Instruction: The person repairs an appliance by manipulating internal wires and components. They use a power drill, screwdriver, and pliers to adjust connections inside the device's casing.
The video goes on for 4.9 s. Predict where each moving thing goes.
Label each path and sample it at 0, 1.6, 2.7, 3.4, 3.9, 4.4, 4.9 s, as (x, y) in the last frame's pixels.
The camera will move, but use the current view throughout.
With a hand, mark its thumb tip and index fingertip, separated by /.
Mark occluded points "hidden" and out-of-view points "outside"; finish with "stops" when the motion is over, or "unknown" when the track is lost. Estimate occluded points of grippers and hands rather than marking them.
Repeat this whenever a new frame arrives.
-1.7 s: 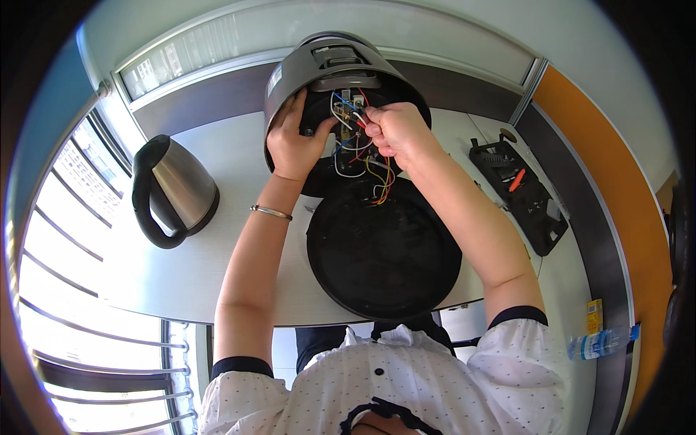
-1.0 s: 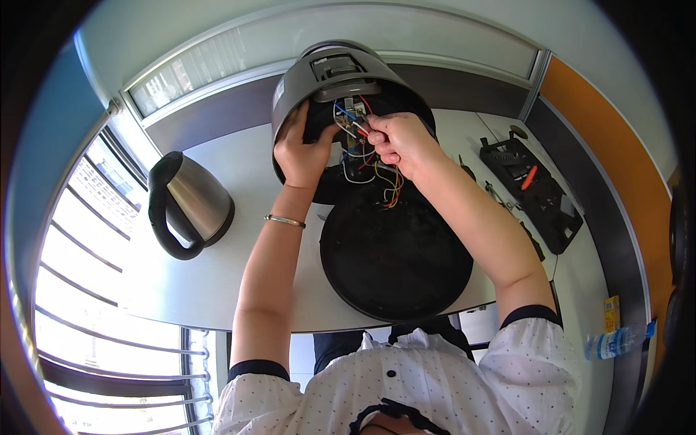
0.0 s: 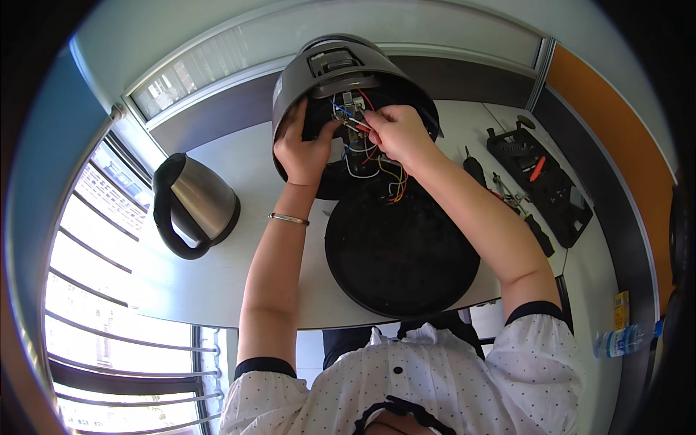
left hand: (336, 121)/(305, 98) (316, 124)/(290, 102) (313, 125)/(285, 102) (310, 126)/(283, 101) stops
right hand: (365, 114)/(369, 135) (488, 191)/(491, 187) (487, 227)/(485, 224) stops

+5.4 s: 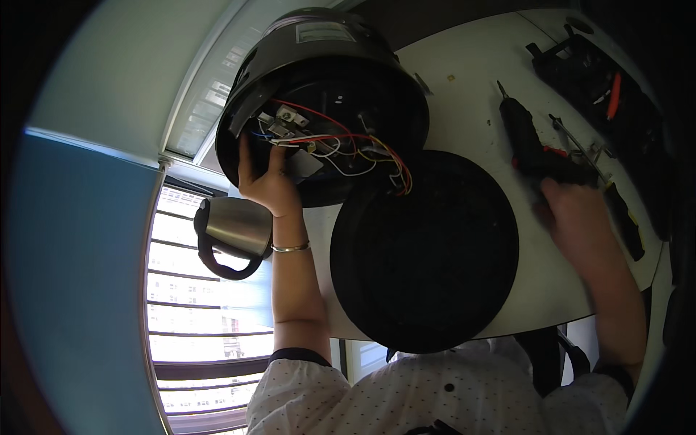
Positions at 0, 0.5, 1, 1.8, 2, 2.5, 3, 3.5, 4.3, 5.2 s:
right hand: (554, 208)/(550, 198) (545, 205)/(551, 200) (631, 116)/(627, 122) (602, 132)/(596, 125) (586, 134)/(584, 124) (585, 133)/(585, 125) (587, 135)/(586, 122) (589, 137)/(588, 122) (586, 138)/(585, 124) (587, 96)/(588, 91)

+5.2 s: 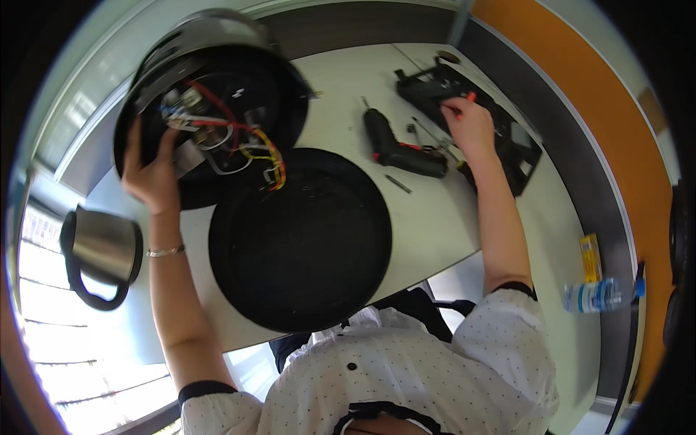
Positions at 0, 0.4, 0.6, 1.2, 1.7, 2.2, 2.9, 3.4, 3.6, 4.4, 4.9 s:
left hand: (170, 126)/(141, 114) (166, 127)/(142, 117) (163, 129)/(139, 118) (159, 130)/(136, 119) (159, 131)/(136, 122) (160, 130)/(137, 119) (158, 133)/(136, 123) (178, 125)/(145, 115) (181, 124)/(146, 114) (184, 122)/(149, 110) (186, 119)/(151, 110)
right hand: (445, 109)/(446, 105) (451, 117)/(447, 112) (457, 131)/(451, 125) (451, 138)/(448, 136) (454, 133)/(453, 131) (441, 133)/(440, 128) (454, 153)/(456, 144) (468, 163)/(470, 160) (467, 163)/(468, 160) (467, 160)/(472, 156) (465, 141)/(470, 137)

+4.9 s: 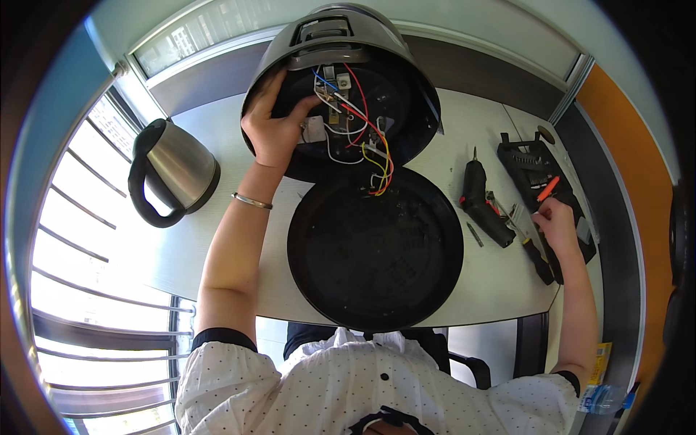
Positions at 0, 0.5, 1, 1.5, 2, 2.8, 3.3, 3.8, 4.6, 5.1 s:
small white ceramic piece: hidden (448, 149) (386, 105) (348, 125) (384, 98) (349, 93) stops
left hand: (314, 97)/(284, 72) (315, 98)/(283, 71) (324, 94)/(291, 70) (329, 91)/(294, 67) (329, 91)/(296, 67) (319, 95)/(289, 70) stops
right hand: (536, 216)/(541, 214) (447, 153)/(452, 146) (384, 113)/(385, 100) (349, 135)/(351, 123) (385, 104)/(390, 97) (350, 97)/(354, 93) (349, 98)/(352, 97) (350, 98)/(356, 94) (356, 101)/(363, 99) (354, 99)/(362, 96)

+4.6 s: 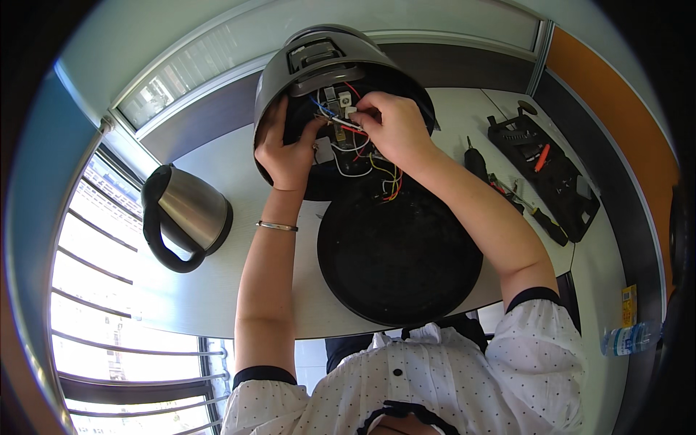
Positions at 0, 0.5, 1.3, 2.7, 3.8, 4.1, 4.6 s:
right hand: (355, 116)/(360, 113) (352, 115)/(359, 111) (495, 172)/(499, 171) (357, 104)/(356, 97) (355, 104)/(357, 101) (351, 99)/(358, 102) (363, 115)/(366, 106)

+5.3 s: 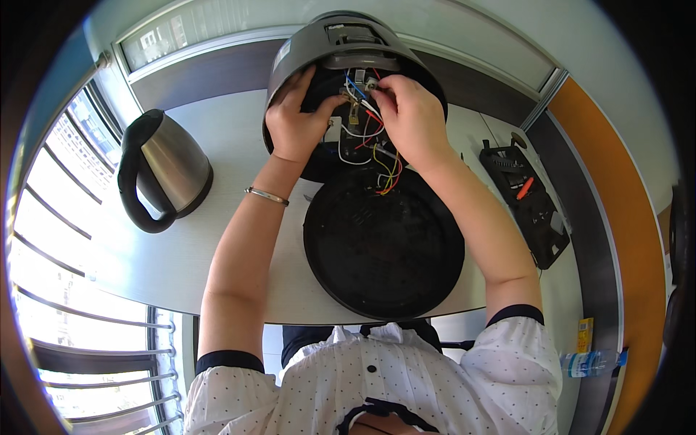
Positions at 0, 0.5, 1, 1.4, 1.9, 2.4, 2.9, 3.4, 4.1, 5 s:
right hand: (372, 92)/(382, 88) (369, 101)/(375, 96) (377, 94)/(383, 88) (376, 108)/(379, 98) (376, 99)/(383, 94) (367, 93)/(372, 99) (371, 103)/(374, 92) (373, 88)/(378, 86) (366, 101)/(372, 95) (375, 97)/(374, 83)

